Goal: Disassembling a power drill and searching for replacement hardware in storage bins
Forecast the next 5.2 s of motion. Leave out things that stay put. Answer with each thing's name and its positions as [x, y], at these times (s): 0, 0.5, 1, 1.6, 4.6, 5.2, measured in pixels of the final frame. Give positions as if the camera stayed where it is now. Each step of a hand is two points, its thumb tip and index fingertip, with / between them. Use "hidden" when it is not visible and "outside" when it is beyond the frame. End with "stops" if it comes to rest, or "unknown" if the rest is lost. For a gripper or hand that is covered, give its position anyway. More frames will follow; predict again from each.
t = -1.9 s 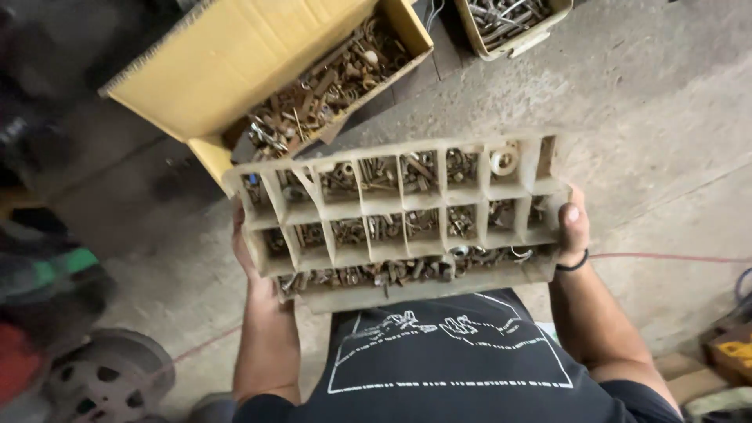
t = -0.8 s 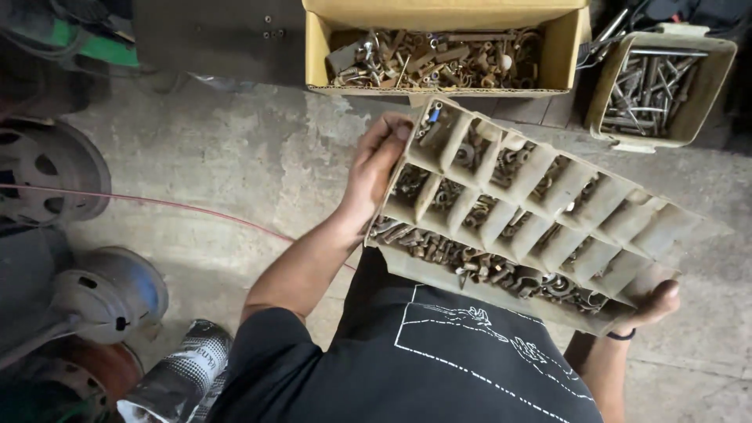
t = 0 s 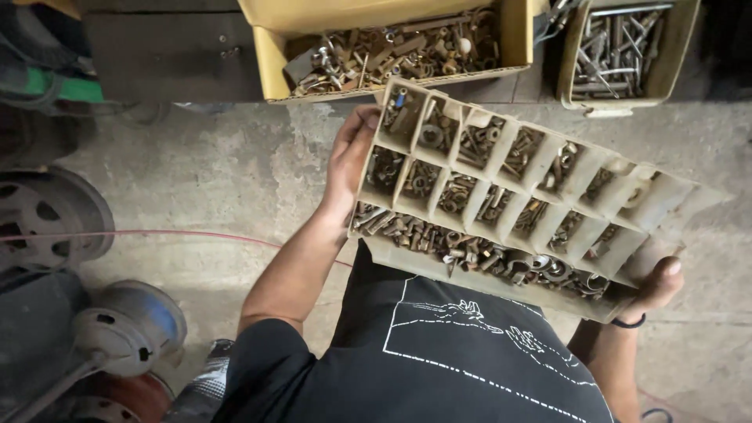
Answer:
long plastic organizer tray of bolts: [517, 200] [495, 211] [477, 198] [480, 212] [552, 202] [511, 217]
left hand: [371, 129]/[385, 123] [352, 136]/[358, 113] [389, 128]/[391, 107] [379, 143]/[387, 126] [380, 111]/[386, 101] [373, 116]/[380, 94]
right hand: [673, 262]/[644, 203] [647, 275]/[634, 252] [653, 274]/[611, 241] [698, 338]/[618, 282] outside [668, 317]/[645, 264]

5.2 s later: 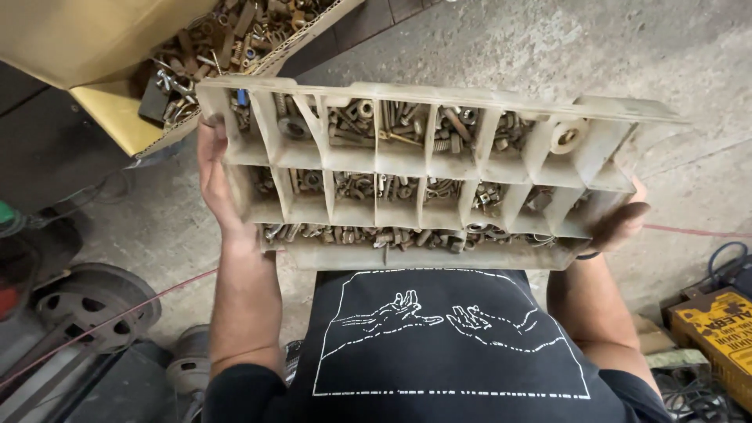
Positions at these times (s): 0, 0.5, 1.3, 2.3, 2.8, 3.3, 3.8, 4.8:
long plastic organizer tray of bolts: [423, 176] [434, 170] [362, 178] [107, 197] [75, 160] [49, 184] [41, 145] [3, 152]
yellow cardboard box of scrap hardware: [194, 59] [194, 59] [194, 59] [194, 59] [194, 59] [194, 59] [194, 59] outside
left hand: [221, 139]/[220, 107] [234, 146]/[238, 124] [230, 239]/[236, 230] [43, 291]/[55, 288] outside outside/[5, 239] outside outside
right hand: [646, 208]/[604, 156] [644, 189]/[607, 133] [507, 99]/[472, 82] [179, 190]/[177, 178] [162, 134]/[181, 132] [172, 220]/[155, 177] [161, 170]/[160, 138] outside

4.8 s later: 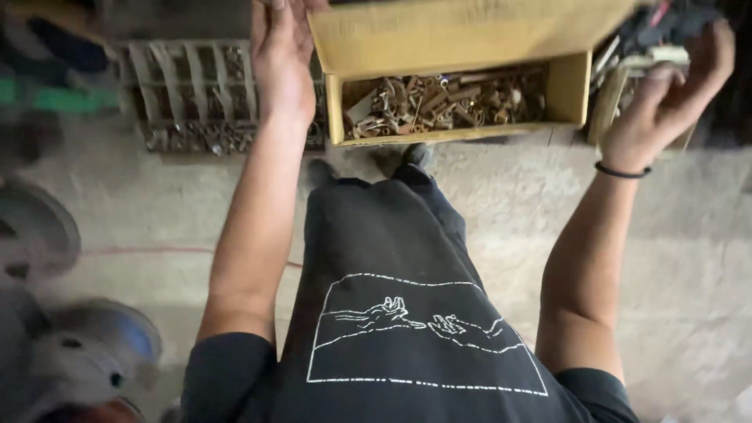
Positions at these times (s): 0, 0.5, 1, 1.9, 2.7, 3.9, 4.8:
yellow cardboard box of scrap hardware: [456, 82] [459, 90] [457, 80] [466, 77] [475, 45] [442, 58] outside
left hand: [279, 1]/outside [329, 110]/[328, 101] [329, 73]/[321, 67] [305, 36]/[309, 36] outside [294, 4]/outside [439, 123]/[437, 127]
right hand: [673, 75]/[719, 31] [553, 126]/[559, 82] [553, 129]/[553, 97] [550, 130]/[553, 109] [542, 127]/[545, 98] [456, 104]/outside outside

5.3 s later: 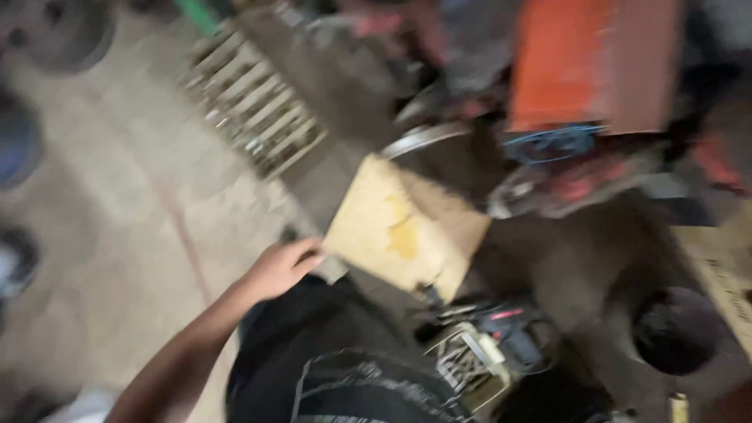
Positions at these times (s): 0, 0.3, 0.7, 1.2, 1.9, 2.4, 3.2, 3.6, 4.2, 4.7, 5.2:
square-grid plastic organizer tray: hidden hidden hidden hidden hidden [340, 283] [250, 316] [281, 286] [350, 258] [363, 240] [357, 236]
left hand: [320, 261]/[321, 254] [284, 264]/[285, 258] [182, 258]/[188, 252] [200, 331]/[202, 332] [222, 363]/[222, 363] [199, 340]/[200, 339] [216, 245]/[221, 247] [220, 218]/[230, 220] [247, 211]/[250, 212] [273, 198]/[277, 198] [306, 167]/[311, 170]

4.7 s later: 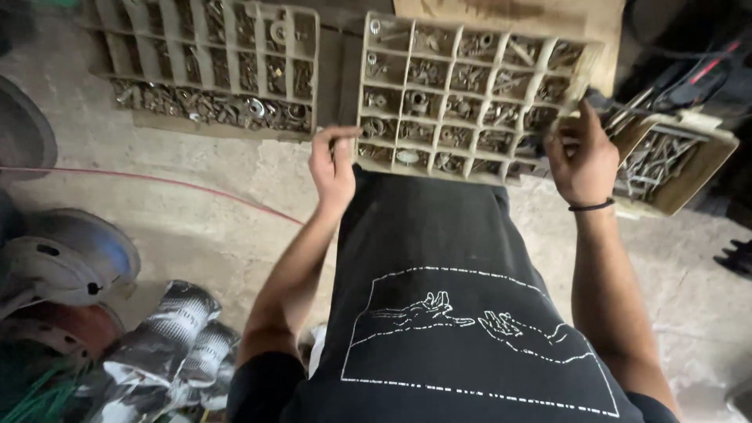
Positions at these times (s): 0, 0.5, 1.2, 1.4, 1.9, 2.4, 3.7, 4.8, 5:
square-grid plastic organizer tray: [472, 100] [462, 101] [466, 106] [466, 105] [465, 105] [465, 110] stops
small blue ring: [531, 146] [531, 146] [531, 146] [527, 158] [548, 155] [511, 181] [492, 170] stops
left hand: [341, 138]/[345, 134] [345, 69]/[350, 68] [385, 73]/[383, 72] [385, 71]/[384, 70] [384, 70]/[381, 68] [388, 72]/[385, 70] [365, 72]/[366, 72] [361, 76]/[370, 81] [361, 75]/[370, 81]
right hand: [548, 139]/[580, 104] [514, 168]/[573, 112] [521, 158]/[550, 129] [524, 159]/[545, 144] [575, 159]/[572, 151] [526, 189]/[528, 172] [539, 159]/[568, 124] [418, 161]/[414, 158] [415, 162]/[416, 163]

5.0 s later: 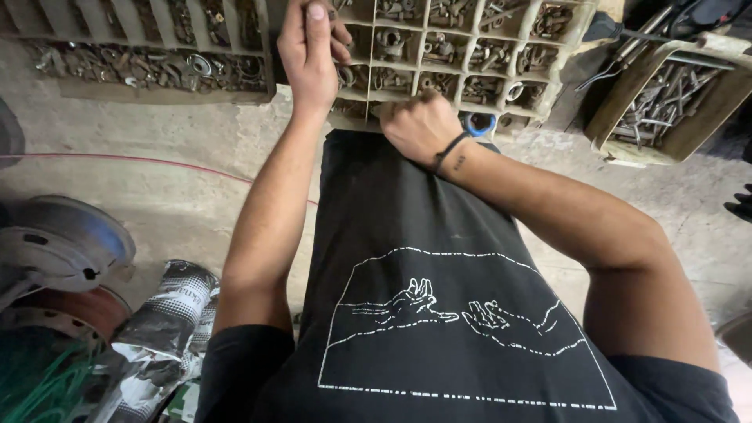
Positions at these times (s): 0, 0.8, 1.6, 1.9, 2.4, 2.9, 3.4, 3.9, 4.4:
right hand: [395, 118]/[396, 120] [457, 123]/[462, 120] [443, 116]/[452, 117] [428, 122]/[435, 122] [430, 114]/[438, 87] [442, 116]/[443, 101] [466, 127]/[488, 80] [466, 130]/[495, 79] [433, 140]/[441, 112]

